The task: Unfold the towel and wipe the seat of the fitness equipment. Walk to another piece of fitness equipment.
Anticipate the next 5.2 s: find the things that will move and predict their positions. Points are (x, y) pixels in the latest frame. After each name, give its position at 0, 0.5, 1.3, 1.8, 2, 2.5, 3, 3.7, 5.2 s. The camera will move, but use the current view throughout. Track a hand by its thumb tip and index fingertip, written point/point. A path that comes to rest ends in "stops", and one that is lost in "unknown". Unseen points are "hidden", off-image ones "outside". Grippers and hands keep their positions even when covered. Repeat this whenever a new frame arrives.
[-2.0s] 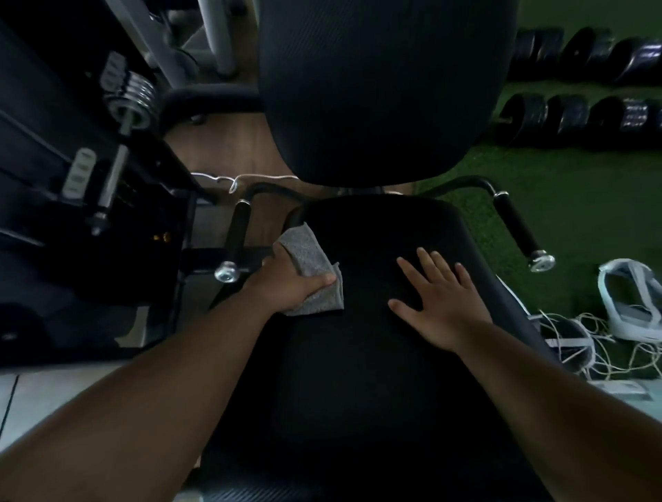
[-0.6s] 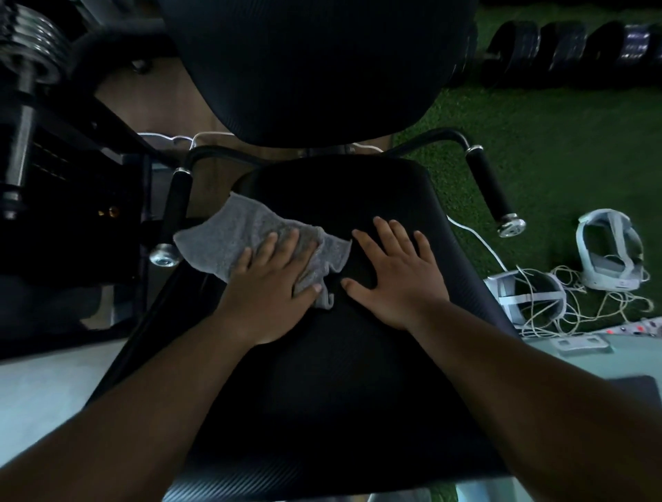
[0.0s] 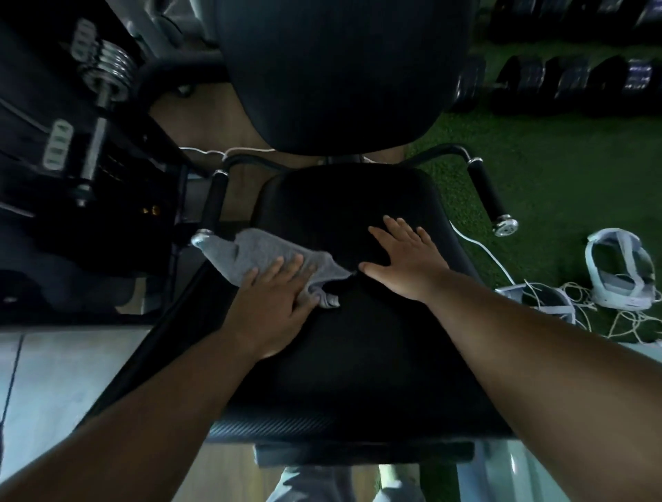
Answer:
small gray towel: (271, 261) (306, 358) hidden hidden hidden hidden hidden hidden hidden
left hand: (314, 293)/(311, 259) (318, 369)/(308, 384) unknown
right hand: (363, 265)/(372, 227) (361, 381)/(347, 336) unknown

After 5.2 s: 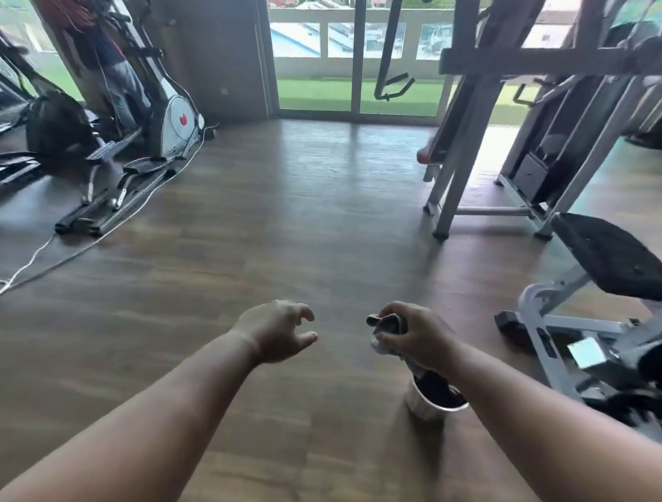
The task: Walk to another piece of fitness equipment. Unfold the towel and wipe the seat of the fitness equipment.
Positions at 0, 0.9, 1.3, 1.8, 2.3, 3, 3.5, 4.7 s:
small gray towel: (388, 333) (377, 162) (422, 155) (524, 178) (591, 182) (632, 197) outside (627, 230)
left hand: (318, 326)/(314, 312) (344, 155)/(343, 155) (398, 143)/(401, 143) (504, 158)/(509, 160) (575, 165)/(580, 169) (629, 192)/(636, 193) outside/(661, 191) (591, 216)/(597, 219)
right hand: (377, 331)/(377, 317) (373, 163)/(374, 160) (417, 153)/(421, 151) (522, 174)/(528, 174) (591, 179)/(595, 180) (645, 195)/(646, 197) outside (614, 242)/(619, 245)

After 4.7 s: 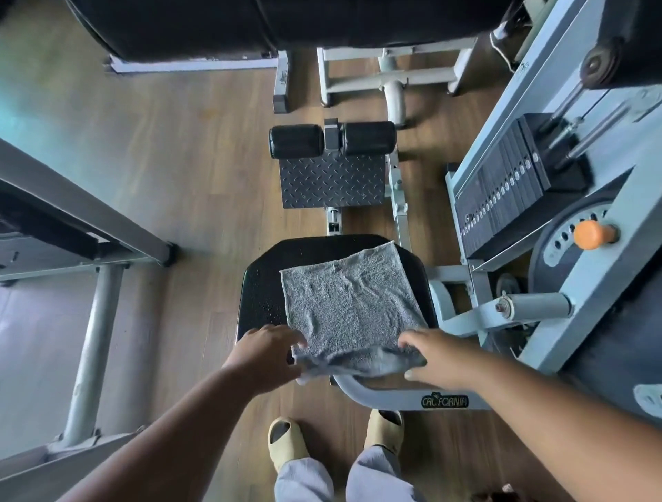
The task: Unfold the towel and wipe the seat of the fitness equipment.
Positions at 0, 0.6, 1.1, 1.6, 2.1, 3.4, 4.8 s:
small gray towel: (352, 311) (358, 322) (356, 323) (370, 315) (384, 316) (396, 275) (363, 254)
left hand: (304, 359)/(305, 341) (272, 321)/(258, 302) stops
right hand: (404, 366)/(400, 349) (344, 324)/(353, 291) (337, 333)/(337, 304) (346, 321)/(333, 301) (369, 296)/(361, 281) (382, 281)/(391, 257) (350, 259)/(353, 238)

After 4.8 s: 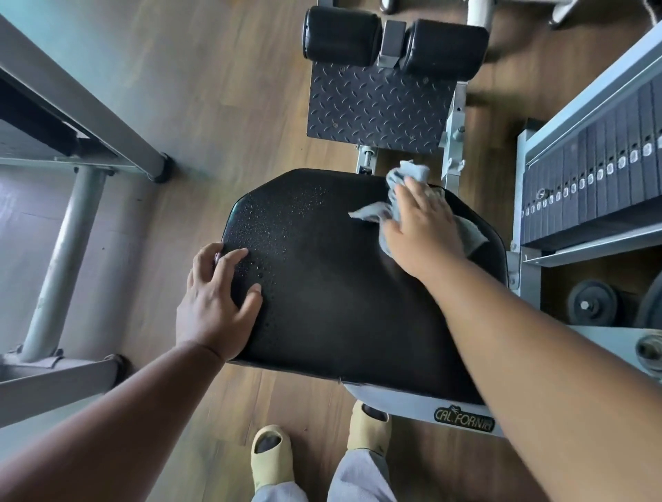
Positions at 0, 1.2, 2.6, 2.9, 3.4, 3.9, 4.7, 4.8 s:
small gray towel: (414, 212) (312, 235) (296, 250) (246, 264) (262, 260) (289, 257) (270, 204) (255, 215)
left hand: (255, 286)/(242, 251) (257, 287)/(243, 252) (242, 279)/(221, 240) (212, 268)/(209, 243) (307, 285)/(296, 246) (315, 293)/(313, 246) (298, 209)/(270, 183) (278, 218)/(242, 206)
right hand: (394, 216)/(404, 184) (307, 261)/(295, 223) (293, 275)/(278, 238) (250, 280)/(228, 235) (358, 281)/(363, 246) stops

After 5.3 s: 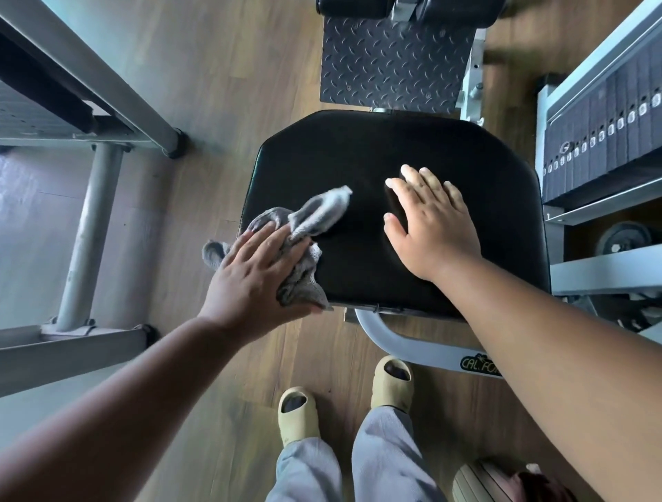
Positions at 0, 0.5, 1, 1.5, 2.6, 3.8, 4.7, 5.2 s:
small gray towel: (284, 246) (296, 244) (367, 224) (331, 145) (307, 192) (409, 271) (383, 249) (428, 186)
left hand: (321, 307)/(305, 237) (331, 308)/(311, 221) (436, 263)/(412, 196) (392, 148)/(366, 114) (343, 202)/(323, 164) (417, 211)/(453, 223) (328, 226)/(313, 189) (328, 223)/(314, 188)
right hand: (393, 213)/(394, 182) (396, 214)/(395, 181) (440, 202)/(447, 164) (455, 196)/(466, 160) (473, 197)/(472, 159) (414, 248)/(428, 212) (370, 251)/(374, 217) (422, 178)/(423, 151)

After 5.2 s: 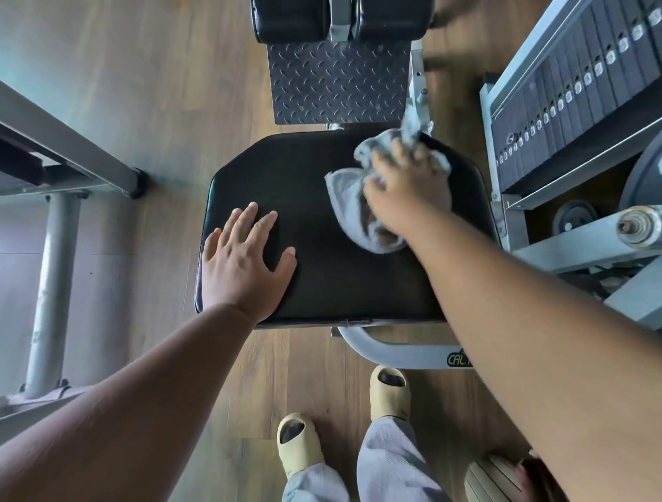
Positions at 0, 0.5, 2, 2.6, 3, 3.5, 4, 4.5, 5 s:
small gray towel: (381, 195) (339, 173) (399, 274) (421, 270) (345, 305) (416, 305) (417, 310) (331, 328) (316, 302)
left hand: (287, 245)/(269, 212) (287, 246)/(269, 213) (286, 247)/(268, 213) (287, 247)/(285, 219) (286, 258)/(291, 234) (282, 242)/(285, 237) (273, 249)/(276, 242) (304, 336)/(311, 307) (380, 346)/(351, 271)
right hand: (372, 189)/(370, 163) (328, 157)/(331, 129) (408, 277)/(404, 242) (433, 264)/(431, 234) (344, 312)/(351, 298) (411, 302)/(415, 291) (412, 311)/(419, 289) (307, 306)/(302, 249) (438, 262)/(418, 251)

